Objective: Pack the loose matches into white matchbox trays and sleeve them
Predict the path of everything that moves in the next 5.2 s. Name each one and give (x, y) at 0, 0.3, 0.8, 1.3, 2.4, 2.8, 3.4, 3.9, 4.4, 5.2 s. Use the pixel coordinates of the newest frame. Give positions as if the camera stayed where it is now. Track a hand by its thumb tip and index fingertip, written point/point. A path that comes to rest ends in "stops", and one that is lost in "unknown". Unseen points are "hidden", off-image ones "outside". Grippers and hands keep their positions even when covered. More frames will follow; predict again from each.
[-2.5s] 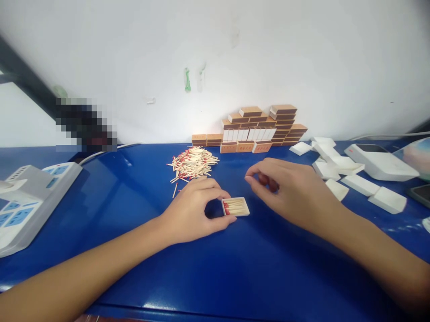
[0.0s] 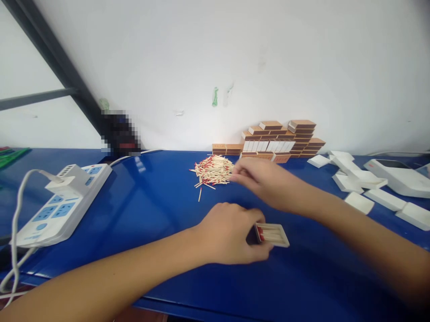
white matchbox tray filled with matches: (272, 234) (255, 209) (273, 232) (281, 249) (279, 242) (279, 243) (253, 205) (253, 200) (252, 200) (261, 214)
red-tipped match: (243, 196) (253, 196) hidden hidden hidden hidden hidden hidden hidden hidden
red-tipped match: (200, 194) (200, 194) (200, 194) (200, 194) (227, 192) (224, 191) (258, 185) (253, 193) hidden hidden
left hand: (270, 247)/(259, 230) (254, 217)/(249, 207) (268, 243)/(261, 224) (279, 268)/(266, 236) (276, 257)/(262, 234) (276, 257)/(261, 235) (255, 214)/(245, 205) (254, 210)/(246, 201) (250, 207)/(244, 196) (257, 225)/(251, 211)
right hand: (230, 177)/(238, 183) (261, 194)/(265, 200) (251, 184)/(257, 190) (207, 190)/(214, 190) (242, 192)/(244, 196) (229, 192)/(234, 196) (262, 184)/(266, 189) (263, 191)/(263, 195) (268, 182)/(269, 186) (250, 183)/(252, 187)

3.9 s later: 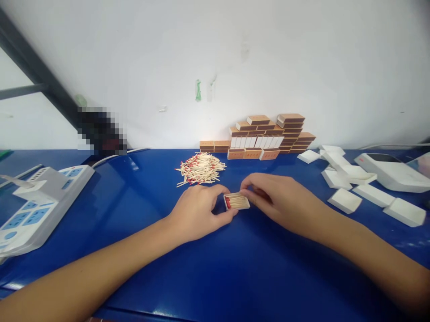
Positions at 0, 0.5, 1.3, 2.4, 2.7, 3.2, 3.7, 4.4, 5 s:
white matchbox tray filled with matches: (236, 201) (236, 201) (245, 216) (236, 202) stops
red-tipped match: hidden hidden hidden hidden hidden hidden (249, 179) (238, 191) (237, 193)
left hand: (236, 212)/(230, 201) (232, 208)/(228, 197) (239, 228)/(235, 212) (234, 212)/(229, 200) stops
right hand: (246, 192)/(246, 195) (253, 182)/(254, 186) (234, 183)/(237, 187) (247, 193)/(246, 198) (227, 170)/(230, 172) (222, 169)/(225, 170) (254, 181)/(255, 184) (244, 193)/(245, 197) (242, 197)/(241, 200)

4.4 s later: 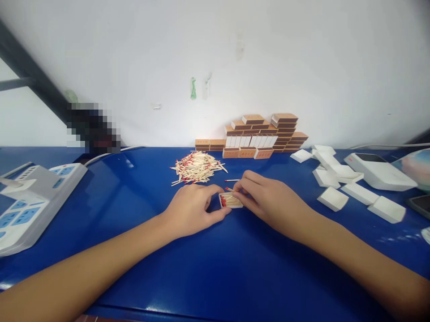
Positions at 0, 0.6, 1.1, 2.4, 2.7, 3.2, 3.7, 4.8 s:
white matchbox tray filled with matches: (231, 200) (230, 200) (231, 200) (234, 202) (235, 202) (233, 200) (232, 199) (240, 208)
red-tipped match: (224, 168) (224, 168) (224, 168) (224, 168) (223, 168) (231, 195) hidden hidden
left hand: (228, 209)/(224, 196) (229, 208)/(223, 198) (227, 210)/(222, 199) (229, 211)/(221, 200) (229, 211)/(221, 200) (229, 208)/(221, 197) (230, 208)/(221, 197) (232, 218)/(229, 203)
right hand: (237, 192)/(238, 195) (235, 195)/(234, 198) (236, 194)/(234, 198) (230, 171)/(232, 173) (228, 169)/(229, 172) (240, 194)/(242, 199) (237, 197)/(240, 201) (224, 167)/(224, 167)

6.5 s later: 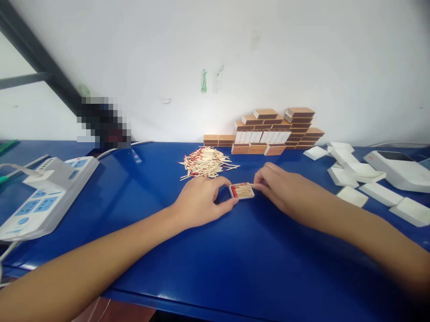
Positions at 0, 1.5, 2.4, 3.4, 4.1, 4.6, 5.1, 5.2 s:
white matchbox tray filled with matches: (242, 191) (245, 195) (245, 195) (245, 195) (247, 195) (247, 194) (242, 176) (238, 173)
orange-brown matchbox sleeve: (316, 131) (316, 131) (316, 131) (316, 131) (316, 131) (316, 131) (339, 119) (345, 117)
left hand: (236, 200)/(231, 190) (237, 203)/(235, 193) (238, 204)/(234, 194) (237, 205)/(235, 194) (237, 204)/(237, 192) (238, 204)/(237, 192) (233, 187)/(231, 175) (231, 184)/(229, 172)
right hand: (257, 184)/(260, 189) (254, 189)/(252, 192) (251, 192)/(250, 195) (254, 195)/(245, 202) (292, 155)/(294, 158) (327, 128)/(325, 137) unknown

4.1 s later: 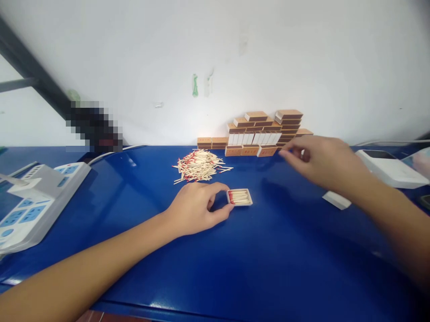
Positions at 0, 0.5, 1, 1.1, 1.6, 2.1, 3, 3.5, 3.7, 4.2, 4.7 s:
white matchbox tray filled with matches: (240, 198) (240, 197) (234, 179) (230, 176) (229, 172) (232, 173) hidden hidden hidden hidden hidden
orange-brown matchbox sleeve: (304, 132) (304, 132) (326, 121) (331, 119) (250, 165) (246, 165) (211, 135) (218, 135) stops
white matchbox tray: (331, 176) (331, 176) (331, 176) (331, 176) (331, 176) (331, 176) (331, 176) (331, 176) (331, 176) (313, 173) (243, 202)
left hand: (230, 207)/(230, 195) (231, 207)/(230, 195) (226, 191)/(224, 178) (224, 187)/(221, 175) (222, 184)/(222, 171) (228, 187)/(226, 172) (207, 140)/(203, 140) (216, 138)/(214, 135) (225, 159)/(224, 153) (225, 195)/(223, 192) (232, 207)/(224, 193)
right hand: (282, 157)/(284, 160) (315, 130)/(313, 138) unknown

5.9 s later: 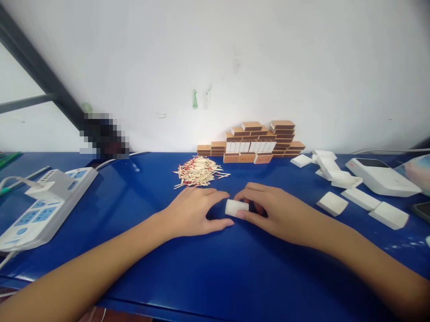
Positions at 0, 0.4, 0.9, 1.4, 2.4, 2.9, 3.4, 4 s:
white matchbox tray: (236, 208) (236, 206) (230, 196) (232, 198) (241, 218) (234, 201) (232, 198) (236, 200)
red-tipped match: (224, 176) (224, 176) (230, 179) (233, 200) hidden hidden hidden hidden
red-tipped match: hidden hidden hidden hidden (215, 169) (226, 177) (231, 200) hidden
left hand: (230, 220)/(228, 200) (229, 218)/(225, 203) (226, 207)/(220, 198) (226, 208)/(222, 197) (232, 227)/(231, 212) (227, 211)/(224, 199) (225, 207)/(223, 197) (227, 212)/(224, 199)
right hand: (238, 211)/(237, 207) (232, 179)/(231, 175) (236, 179)/(240, 183) (240, 196)/(244, 203) (219, 173)/(221, 172) (230, 178)/(235, 182) (240, 198)/(242, 203) (229, 191)/(238, 192)

